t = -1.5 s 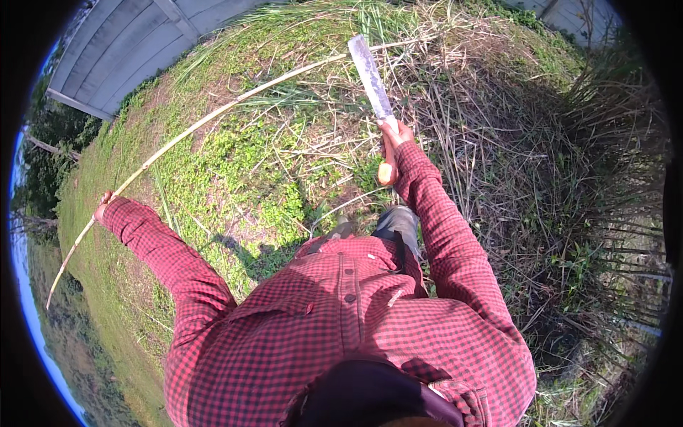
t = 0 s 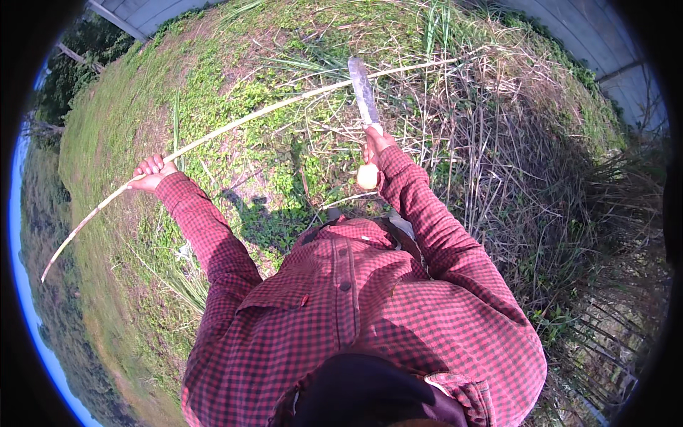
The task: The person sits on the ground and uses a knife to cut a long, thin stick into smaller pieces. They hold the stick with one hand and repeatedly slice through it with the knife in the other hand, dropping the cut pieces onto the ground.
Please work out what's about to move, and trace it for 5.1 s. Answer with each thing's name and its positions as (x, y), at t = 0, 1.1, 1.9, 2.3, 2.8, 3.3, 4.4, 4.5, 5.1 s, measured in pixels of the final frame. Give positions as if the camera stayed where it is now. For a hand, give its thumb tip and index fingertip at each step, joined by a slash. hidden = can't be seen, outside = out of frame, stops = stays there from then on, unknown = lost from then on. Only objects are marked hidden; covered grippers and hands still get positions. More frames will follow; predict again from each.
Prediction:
long thin yellow cane stalk: (229, 127) (205, 126) (240, 70) (240, 69) (211, 115) (197, 160) (205, 134) (204, 136) (222, 165)
machete with orange handle: (367, 110) (348, 134) (371, 130) (452, 185) (421, 120) (344, 123) (403, 106) (403, 106) (375, 137)
left hand: (126, 190)/(141, 172) (119, 159)/(144, 143) (132, 109)/(152, 75) (274, 57)/(291, 57) (105, 174)/(123, 162) (91, 214)/(111, 205) (108, 220)/(117, 200) (106, 224)/(116, 204) (97, 220)/(115, 213)
right hand: (361, 129)/(363, 135) (351, 154)/(354, 163) (374, 161)/(370, 170) (446, 204)/(438, 208) (418, 136)/(414, 143) (349, 142)/(352, 149) (400, 118)/(401, 128) (401, 116)/(402, 126) (379, 152)/(383, 160)

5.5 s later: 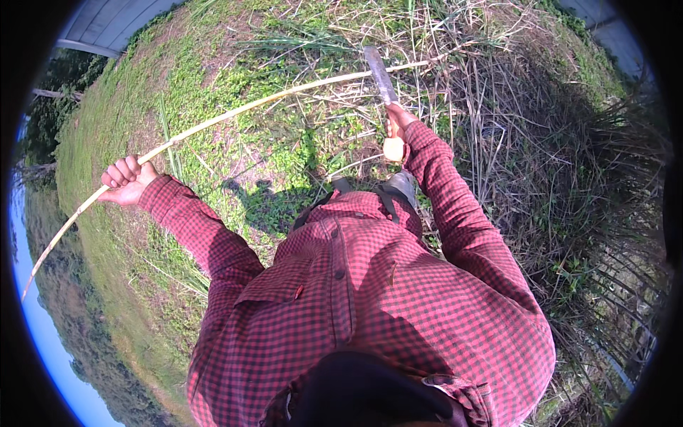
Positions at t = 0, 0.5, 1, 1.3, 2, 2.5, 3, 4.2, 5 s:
long thin yellow cane stalk: (213, 121) (197, 97) (215, 129) (215, 126) (220, 118) (221, 97) (209, 111) (205, 116) (198, 115)
machete with orange handle: (385, 90) (378, 80) (399, 75) (416, 66) (366, 102) (415, 89) (404, 92) (391, 86) (340, 96)
left hand: (96, 200)/(116, 183) (113, 168)/(131, 146) (125, 217)/(132, 195) (105, 226)/(111, 207) (105, 187)/(122, 167) (95, 184)/(111, 160) (84, 208)/(97, 189) (78, 237)/(92, 210) (77, 221)/(94, 195)
right hand: (378, 105)/(381, 118) (379, 95)/(381, 106) (400, 90)/(403, 99) (414, 78)/(416, 88) (367, 121)/(370, 132) (406, 103)/(407, 111) (399, 106)/(398, 115) (384, 106)/(386, 111) (354, 121)/(355, 128)

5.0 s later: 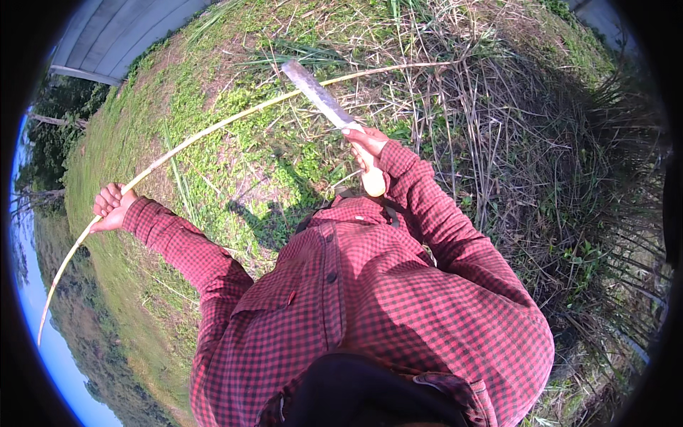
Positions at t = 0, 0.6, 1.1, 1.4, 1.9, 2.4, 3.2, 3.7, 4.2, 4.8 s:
long thin yellow cane stalk: (197, 137) (181, 129) (205, 141) (197, 149) (202, 140) (165, 150) (190, 175) (221, 186) (232, 197) (246, 172)
machete with orange handle: (330, 109) (351, 100) (417, 97) (405, 97) (383, 104) (355, 114) (243, 94) (256, 105) (269, 99) (245, 113)
left hand: (89, 238)/(105, 214) (97, 195)/(104, 166) (121, 194)/(128, 175) (102, 221)/(109, 204) (101, 223)/(106, 207) (154, 153)/(154, 152) (212, 155)/(196, 160) (232, 184)/(229, 171) (246, 188)/(240, 188) (265, 170)/(257, 158)
right hand: (345, 132)/(348, 139) (369, 124)/(371, 138) (416, 109)/(415, 120) (398, 110)/(399, 117) (380, 124)/(381, 131) (367, 142)/(370, 142) (273, 123)/(281, 106) (280, 130)/(281, 122) (298, 125)/(297, 118) (265, 140)/(275, 129)

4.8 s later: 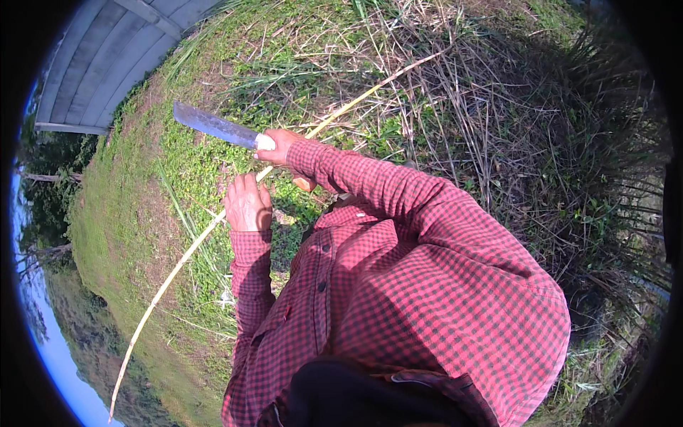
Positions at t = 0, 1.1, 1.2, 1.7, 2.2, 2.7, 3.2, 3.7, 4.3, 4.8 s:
long thin yellow cane stalk: (245, 191) (283, 183) (284, 183) (323, 142) (324, 95) (387, 61) (423, 30) (462, 23) (483, 14) (504, 35)
machete with orange handle: (235, 135) (362, 123) (373, 115) (352, 120) (370, 102) (472, 101) (497, 199) (507, 184) (560, 148) (587, 118)
left hand: (263, 186)/(253, 175) (253, 227)/(251, 235) (254, 226)/(251, 236) (276, 209)/(274, 219) (288, 174)/(286, 190) (360, 105)/(357, 120) (406, 58)/(401, 71) (443, 43)/(439, 54) (461, 35)/(458, 42) (503, 61)/(500, 70)
right hand: (258, 157)/(267, 146) (383, 142)/(387, 141) (391, 135)/(395, 137) (373, 141)/(379, 141) (385, 133)/(387, 131) (476, 143)/(482, 138) (487, 219)/(491, 223) (498, 202)/(496, 208) (561, 158)/(562, 163) (589, 133)/(589, 135)

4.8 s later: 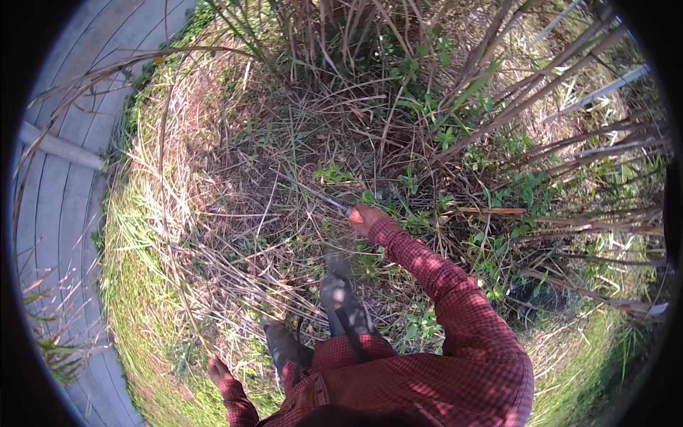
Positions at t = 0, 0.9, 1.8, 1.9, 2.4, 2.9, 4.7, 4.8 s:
long thin yellow cane stalk: (181, 299) (244, 327) (244, 285) (244, 281) (250, 278) (241, 252) (253, 310) (253, 306)
machete with orange handle: (331, 202) (231, 197) (239, 241) (239, 241) (233, 171) (240, 180) (218, 203) (224, 197)
left hand: (208, 357)/(217, 362) (267, 374)/(275, 377) (252, 308)/(254, 313) (253, 308)/(255, 313) (266, 338)/(271, 344) (274, 335)/(271, 338) (260, 320)/(263, 326) (262, 322)/(271, 329)
right hand: (351, 226)/(356, 214) (259, 209)/(268, 205) (252, 232)/(258, 228) (252, 231)/(257, 227) (240, 179)/(248, 178) (249, 187)/(255, 187) (231, 204)/(235, 199) (232, 200)/(237, 196)

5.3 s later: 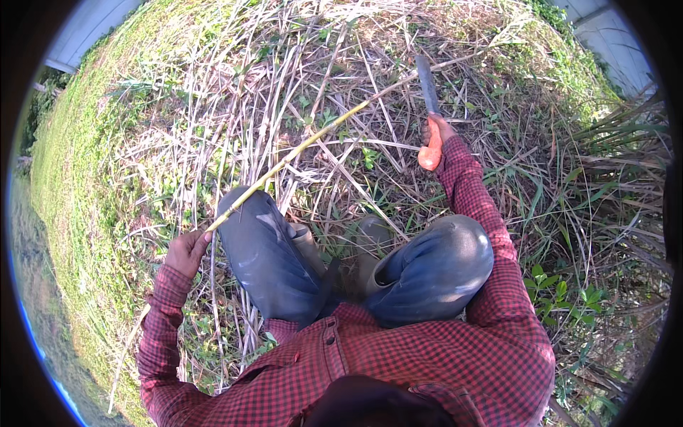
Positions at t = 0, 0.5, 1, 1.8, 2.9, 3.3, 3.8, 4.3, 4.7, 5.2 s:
long thin yellow cane stalk: (251, 192) (251, 186) (239, 199) (260, 195) (284, 209) (224, 261) (209, 282) (209, 284) (227, 271) (276, 205)
machete with orange handle: (430, 100) (426, 102) (417, 98) (349, 142) (465, 114) (392, 131) (401, 111) (430, 127) (387, 146) (375, 137)
left hand: (208, 234)/(199, 251) (206, 234)/(201, 250) (208, 236)/(201, 243) (212, 237)/(203, 261) (302, 201)/(289, 204) (289, 200)/(280, 200) (285, 202)/(284, 199) (275, 211)/(265, 198) (232, 272)/(221, 273) (224, 258)/(218, 268)
right hand: (431, 112)/(428, 122) (427, 118)/(422, 128) (417, 113)/(417, 124) (386, 175)/(392, 180) (460, 125)/(457, 132) (415, 158)/(418, 163) (422, 139)/(426, 144) (448, 150)/(448, 157) (413, 177)/(416, 181) (403, 178)/(401, 172)

